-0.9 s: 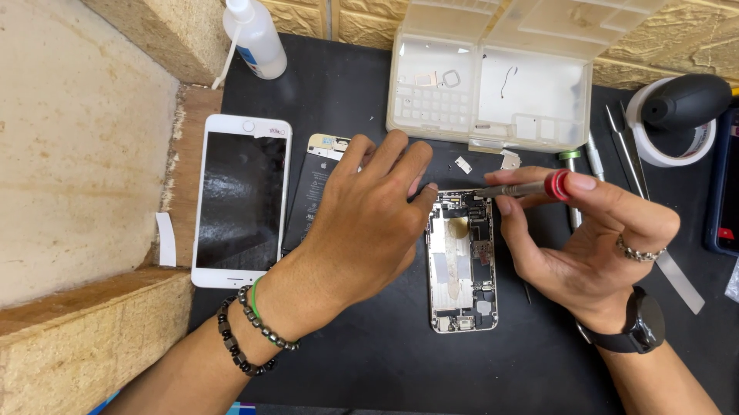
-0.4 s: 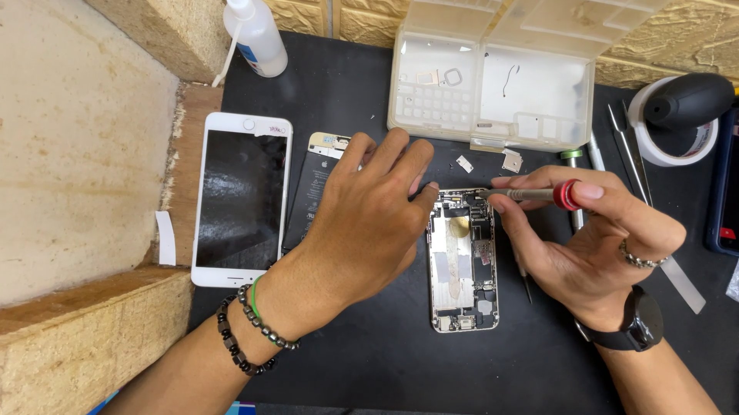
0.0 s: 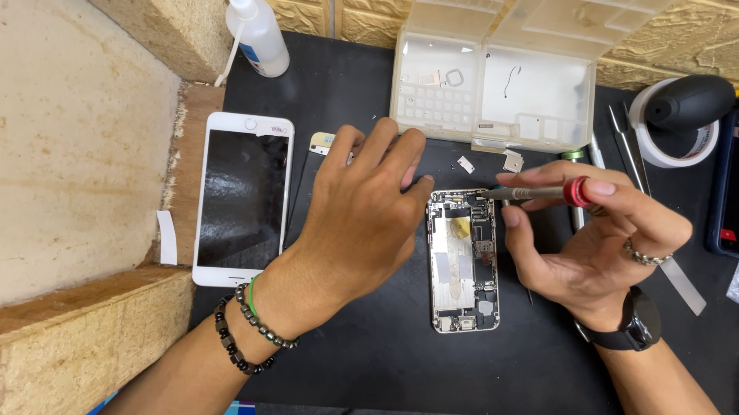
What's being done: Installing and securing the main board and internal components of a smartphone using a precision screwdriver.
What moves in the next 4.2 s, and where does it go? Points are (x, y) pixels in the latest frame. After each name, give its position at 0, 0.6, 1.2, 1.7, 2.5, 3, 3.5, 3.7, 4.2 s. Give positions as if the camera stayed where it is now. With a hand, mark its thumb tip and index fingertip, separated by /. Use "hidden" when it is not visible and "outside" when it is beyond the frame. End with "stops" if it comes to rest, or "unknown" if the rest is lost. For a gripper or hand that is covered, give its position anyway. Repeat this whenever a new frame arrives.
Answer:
silver precision screwdriver with red cap: (538, 193) (542, 196) (544, 192) (553, 190) (509, 199) (506, 201) (499, 196) (496, 206) (496, 191)
left hand: (385, 186)/(394, 211) (383, 188)/(390, 217) (384, 191)/(391, 215) (384, 192)/(390, 217) (392, 198)/(392, 225) stops
right hand: (505, 196)/(596, 186) (506, 192)/(599, 184) (523, 193)/(599, 187) (538, 188)/(618, 185) (497, 195)/(567, 196) (493, 198)/(575, 203) (484, 196)/(561, 194) (467, 203)/(552, 199) (473, 195)/(550, 181)

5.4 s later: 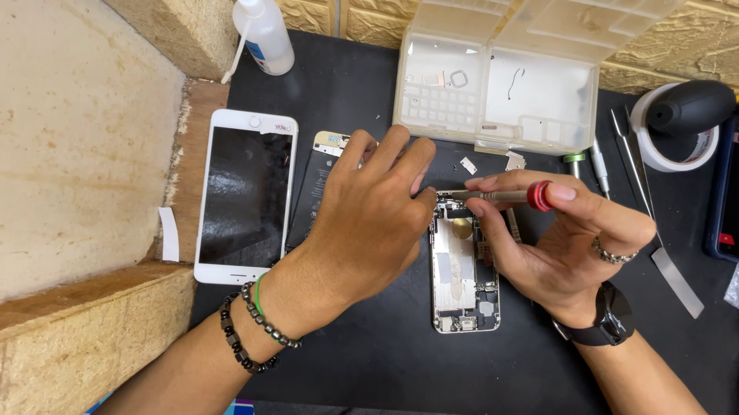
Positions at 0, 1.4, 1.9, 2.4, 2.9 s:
silver precision screwdriver with red cap: (502, 196) (551, 183) (520, 194) (511, 194) (526, 188)
right hand: (476, 196)/(560, 181) (532, 177)/(621, 176) (507, 191)/(577, 186) (497, 188)/(573, 187) (506, 185)/(590, 181)

